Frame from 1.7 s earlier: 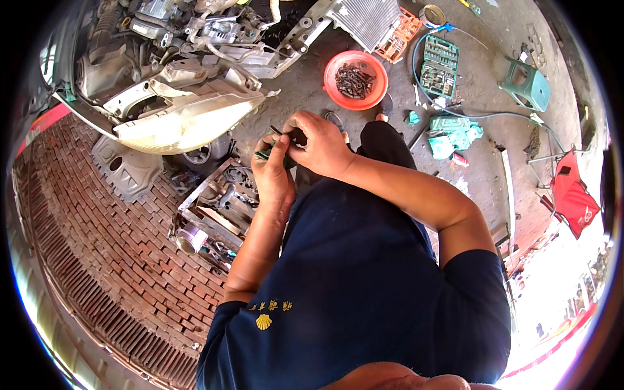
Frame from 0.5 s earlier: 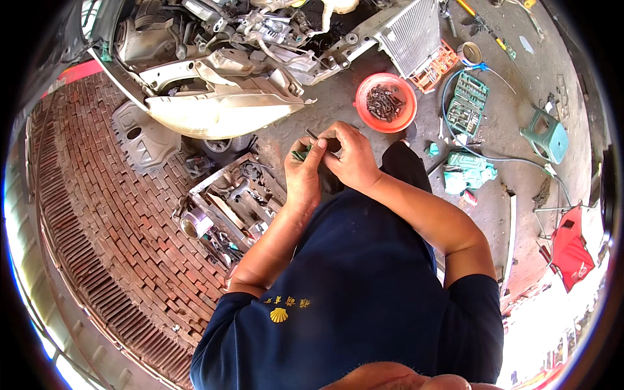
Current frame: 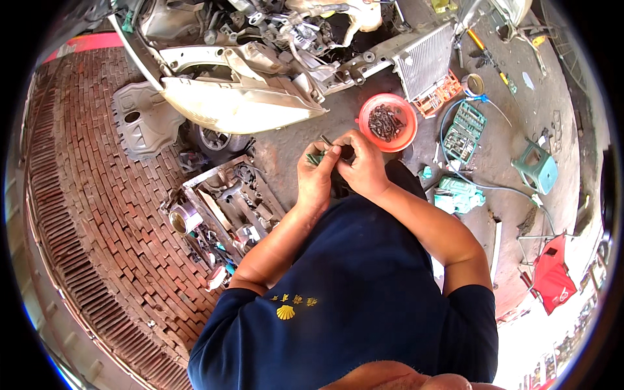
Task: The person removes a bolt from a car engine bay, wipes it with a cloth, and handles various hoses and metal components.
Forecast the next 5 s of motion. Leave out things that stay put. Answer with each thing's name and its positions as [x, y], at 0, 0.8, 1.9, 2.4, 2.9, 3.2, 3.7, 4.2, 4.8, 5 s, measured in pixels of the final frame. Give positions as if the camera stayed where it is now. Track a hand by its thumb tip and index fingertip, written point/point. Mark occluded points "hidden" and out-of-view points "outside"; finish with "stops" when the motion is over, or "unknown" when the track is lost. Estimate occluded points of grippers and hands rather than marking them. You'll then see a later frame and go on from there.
green cloth: [315, 159] [315, 159] [198, 68] [201, 67] [200, 67] [200, 65] [198, 63] stops
left hand: [336, 148]/[332, 150] [339, 152]/[337, 156] [206, 53]/[199, 65] [210, 53]/[202, 62] [210, 51]/[202, 61] [210, 52]/[201, 61] [209, 51]/[198, 59] [207, 49]/[194, 57] stops
right hand: [334, 154]/[340, 145] [333, 157]/[339, 147] [341, 64]/[339, 71] [342, 69]/[342, 76] [344, 68]/[342, 76] [346, 68]/[343, 76] [410, 134]/[413, 139] [471, 170]/[469, 174] [466, 184]/[467, 187] [471, 201]/[472, 205]

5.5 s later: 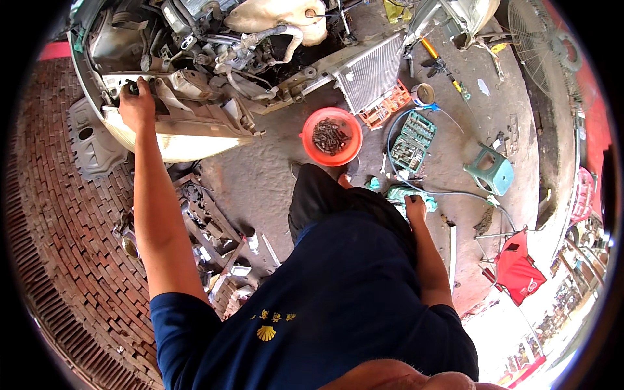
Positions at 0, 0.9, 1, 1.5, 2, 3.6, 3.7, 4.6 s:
right hand: [406, 195]/[410, 199] [407, 195]/[411, 198] [407, 194]/[411, 197] [405, 190]/[410, 194] [405, 189]/[410, 191] [398, 188]/[403, 190] [398, 187]/[403, 190] [354, 149]/[356, 144]

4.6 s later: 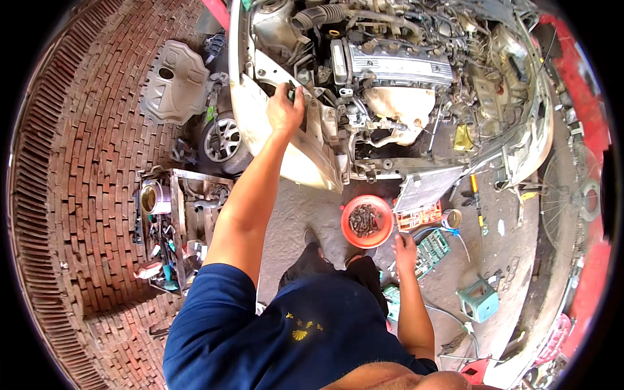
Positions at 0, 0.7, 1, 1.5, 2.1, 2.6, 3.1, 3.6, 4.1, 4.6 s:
green cloth: [291, 96] [258, 239] [232, 228] [212, 222] [220, 216] [199, 200] [170, 223] [175, 262] [192, 249] [247, 227]
dark metal bolt: hidden [270, 234] [244, 197] hidden hidden hidden hidden hidden hidden hidden
left hand: [304, 90]/[295, 89] [267, 241]/[276, 232] [238, 230]/[236, 211] [214, 222]/[211, 218] [221, 211]/[222, 212] [198, 200]/[200, 200] [168, 224]/[172, 221] [173, 262]/[176, 259] [187, 245]/[195, 247] [236, 225]/[248, 227]
right hand: [399, 239]/[400, 236] [274, 233]/[270, 229] [245, 197]/[243, 191] outside outside [208, 147]/[199, 143] [170, 220]/[166, 215] [169, 186]/[175, 188] [186, 198]/[191, 199] [245, 231]/[249, 228]

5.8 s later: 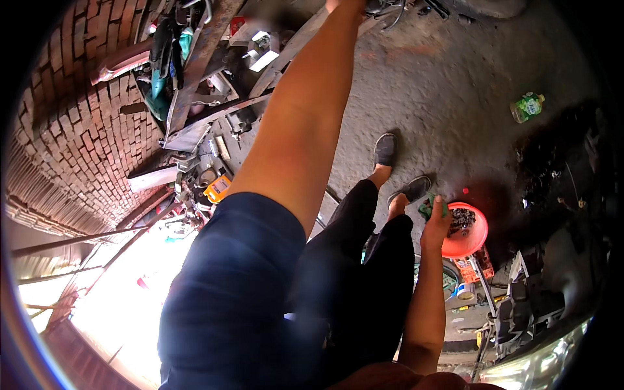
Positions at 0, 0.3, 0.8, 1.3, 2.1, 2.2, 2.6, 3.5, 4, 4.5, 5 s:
green cloth: [432, 209] [435, 211] [423, 215] [423, 223] [402, 202] [401, 203] [429, 221] [432, 246] [432, 327] outside outside
curved grey rubber hose: [349, 3] [348, 6] outside [372, 24] [389, 189] [388, 191] [418, 194] [417, 222] [390, 355] outside hidden
sensor cable with plug and ring end: hidden hidden hidden hidden hidden hidden hidden [274, 49] [360, 341] outside outside
left hand: outside [358, 7]/[356, 6] [365, 5]/[355, 9] [363, 44]/[354, 31] [369, 192]/[380, 177] [371, 196]/[383, 177] [313, 28]/[304, 23] [289, 77]/[300, 74] [284, 342]/[305, 345] outside outside/[307, 380]
right hand: [442, 198]/[430, 203] [442, 199]/[430, 205] [431, 205]/[420, 213] [429, 212]/[419, 219] [401, 192]/[412, 178] [400, 195]/[411, 182] [431, 213]/[438, 209] [432, 237]/[446, 228] [439, 329]/[445, 299] outside outside

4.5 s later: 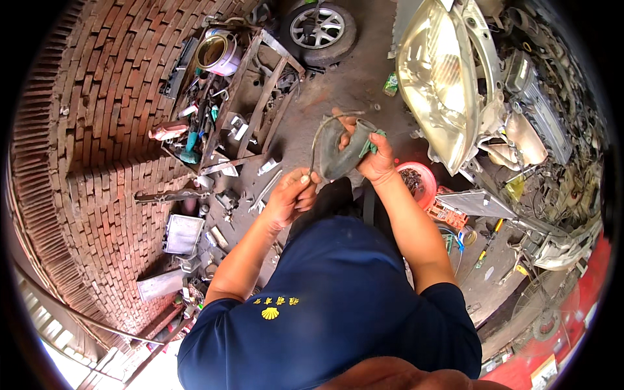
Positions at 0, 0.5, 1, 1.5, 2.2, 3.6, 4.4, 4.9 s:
green cloth: [373, 142] [379, 134] [388, 133] [393, 132] [386, 135] [382, 136] [365, 160] [356, 183]
curved grey rubber hose: [336, 158] [369, 125] [368, 143] [369, 145] [364, 144] [362, 147] [335, 167] [328, 183]
sensor cable with plug and ring end: [322, 125] [335, 128] [343, 117] [340, 108] [341, 106] [338, 112] [324, 151] [318, 161]
left hand: [306, 175]/[316, 181] [301, 179]/[306, 171] [280, 170]/[281, 150] [274, 147]/[272, 127] [268, 137]/[269, 121] [274, 141]/[271, 121] [309, 157]/[306, 133] [311, 162]/[313, 154]
right hand: [373, 134]/[349, 123] [365, 131]/[358, 110] [374, 124]/[375, 106] [387, 119]/[389, 106] [376, 122]/[378, 107] [374, 126]/[374, 112] [345, 162]/[339, 140] [334, 200]/[327, 168]

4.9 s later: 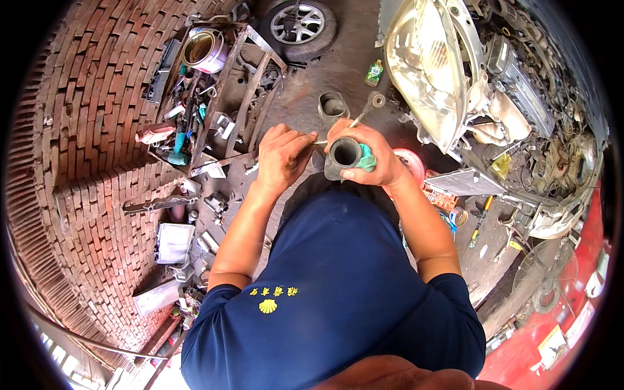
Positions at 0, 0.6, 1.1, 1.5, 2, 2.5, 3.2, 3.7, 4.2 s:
green cloth: [365, 159] [358, 160] [368, 142] [393, 115] [390, 127] [385, 132] [407, 147] [424, 160] [440, 178]
curved grey rubber hose: [337, 161] [330, 161] [332, 144] [370, 125] [384, 119] [381, 120] [403, 140] [424, 150] [441, 169]
sensor cable with plug and ring end: [323, 142] [318, 143] [329, 128] [347, 109] [345, 112] [350, 114] [382, 124] [404, 135] [429, 156]
left hand: [313, 146]/[315, 138] [317, 151]/[319, 139] [314, 148]/[312, 138] [302, 152]/[301, 133] [296, 136]/[291, 117] [279, 130]/[276, 111] [305, 110]/[316, 98] [352, 117]/[357, 103] [397, 133]/[404, 125]
right hand: [345, 177]/[334, 148] [337, 178]/[329, 147] [353, 140]/[345, 117] [384, 103]/[382, 95] [378, 118]/[382, 113] [371, 125]/[383, 115] [397, 140]/[407, 132] [417, 152]/[424, 144] [436, 170]/[442, 162]

